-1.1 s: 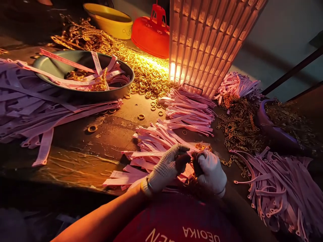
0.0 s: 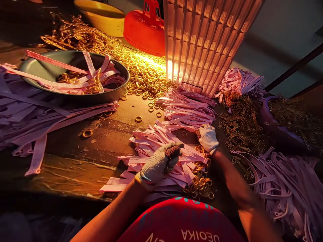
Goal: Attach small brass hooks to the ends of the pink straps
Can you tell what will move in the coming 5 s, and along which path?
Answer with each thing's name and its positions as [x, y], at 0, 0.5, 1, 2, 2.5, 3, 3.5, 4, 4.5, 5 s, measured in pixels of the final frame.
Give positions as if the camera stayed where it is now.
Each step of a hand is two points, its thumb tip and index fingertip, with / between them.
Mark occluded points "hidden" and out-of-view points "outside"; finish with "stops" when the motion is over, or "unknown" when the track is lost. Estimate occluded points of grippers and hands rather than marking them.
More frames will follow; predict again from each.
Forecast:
pink strap: hidden hidden [184, 135] [178, 146] [180, 162] [191, 167] [196, 163] [197, 161] hidden hidden
small bunch of brass hooks: [200, 136] [195, 136] [187, 138] [189, 155] [197, 167] [194, 166] [201, 164] [199, 165] [220, 161] [221, 161]
left hand: [179, 147]/[183, 145] [184, 151]/[186, 148] [181, 150]/[185, 148] [176, 147]/[177, 150] [171, 151]/[169, 148] [200, 169]/[191, 175] [198, 170]/[192, 179] [198, 174]/[201, 176] [187, 147]/[187, 148] [199, 161]/[196, 157]
right hand: [202, 136]/[201, 133] [199, 139]/[193, 134] [185, 139]/[187, 139] [196, 155]/[193, 156] [196, 174]/[190, 168] [205, 179]/[199, 174] [210, 177]/[202, 168] [202, 178]/[201, 172] [221, 168]/[220, 163] [224, 167]/[220, 160]

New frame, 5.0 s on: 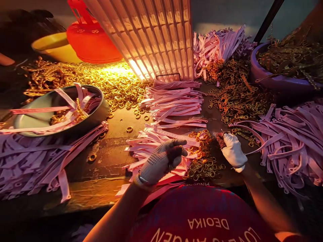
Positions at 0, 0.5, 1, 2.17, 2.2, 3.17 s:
pink strap: [184, 125] [184, 125] [184, 125] [187, 121] [187, 123] [186, 151]
small bunch of brass hooks: [219, 138] [198, 154] [197, 146] [202, 137] [199, 137] [190, 145]
left hand: [184, 148]/[185, 144] [194, 152]/[194, 144] [195, 141]/[197, 138] [193, 130]/[191, 135] [191, 131]/[189, 138] [188, 149]/[184, 155]
right hand: [223, 143]/[218, 138] [205, 158]/[200, 157] [197, 157]/[198, 157] [203, 143]/[199, 141] [200, 144]/[198, 143] [198, 151]/[194, 150]

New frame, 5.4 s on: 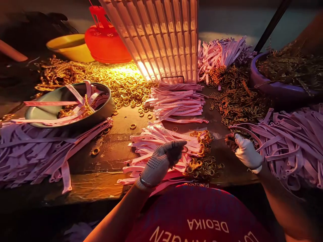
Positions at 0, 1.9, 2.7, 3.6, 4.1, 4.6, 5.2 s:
pink strap: [186, 121] hidden [183, 133] [183, 142] hidden hidden hidden
small bunch of brass hooks: hidden [216, 134] [190, 142] [189, 147] [213, 133] hidden hidden
small bunch of brass hooks: hidden hidden hidden hidden hidden [236, 107] [190, 142]

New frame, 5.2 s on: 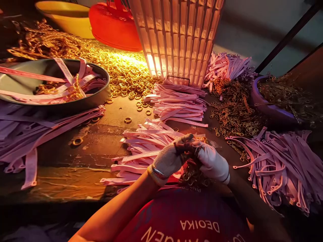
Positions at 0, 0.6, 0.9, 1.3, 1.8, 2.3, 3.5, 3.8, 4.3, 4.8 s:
pink strap: [188, 122] [188, 122] [188, 122] [188, 122] [188, 122] [188, 122] [188, 120] [187, 121] [183, 149] [183, 152]
small bunch of brass hooks: [192, 148] [191, 149] [191, 146] [193, 143] [203, 143] [205, 139] [217, 136] [212, 137] [192, 141] [190, 144]
left hand: [188, 145]/[192, 135] [195, 147]/[198, 144] unknown
right hand: [197, 160]/[184, 148] [187, 161]/[182, 147] [190, 154]/[186, 140] [192, 150]/[192, 136] [195, 149]/[196, 138] [198, 141]/[200, 134] [216, 137]/[214, 133] [211, 140]/[209, 135] [195, 151]/[194, 146] [197, 150]/[193, 151]

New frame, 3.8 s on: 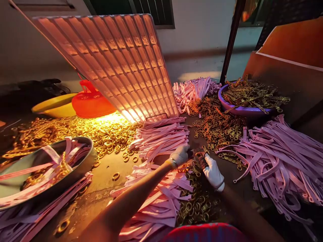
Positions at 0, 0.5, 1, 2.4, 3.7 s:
pink strap: [174, 151] [176, 184] [175, 189] [174, 189] hidden
small bunch of brass hooks: [200, 158] [180, 173] [177, 177] [180, 185] [176, 186]
left hand: [194, 154]/[191, 155] [175, 175]/[172, 186] [170, 178]/[167, 192] unknown
right hand: [199, 162]/[197, 156] [186, 183]/[183, 178] [185, 181]/[183, 184] [185, 190]/[182, 187] [171, 200]/[167, 189]

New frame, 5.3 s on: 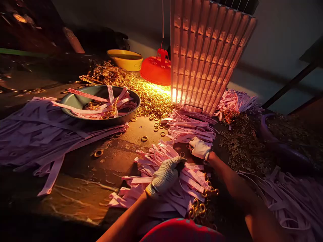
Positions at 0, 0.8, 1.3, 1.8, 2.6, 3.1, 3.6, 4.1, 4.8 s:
pink strap: [186, 140] [186, 179] [191, 177] [197, 177] [193, 178] [194, 178] [192, 170] hidden hidden
small bunch of brass hooks: [191, 147] [193, 198] [229, 179] [204, 180] [200, 178] [197, 182] [215, 176] hidden hidden
small bunch of brass hooks: hidden hidden hidden hidden hidden hidden hidden [233, 153] [202, 183]
right hand: [191, 148]/[191, 147] [192, 207]/[196, 205] [229, 185]/[222, 173] [208, 192]/[206, 187] [209, 195]/[201, 183] [200, 195]/[198, 188] [216, 177]/[217, 175] [234, 157]/[232, 157] [208, 185]/[203, 184]

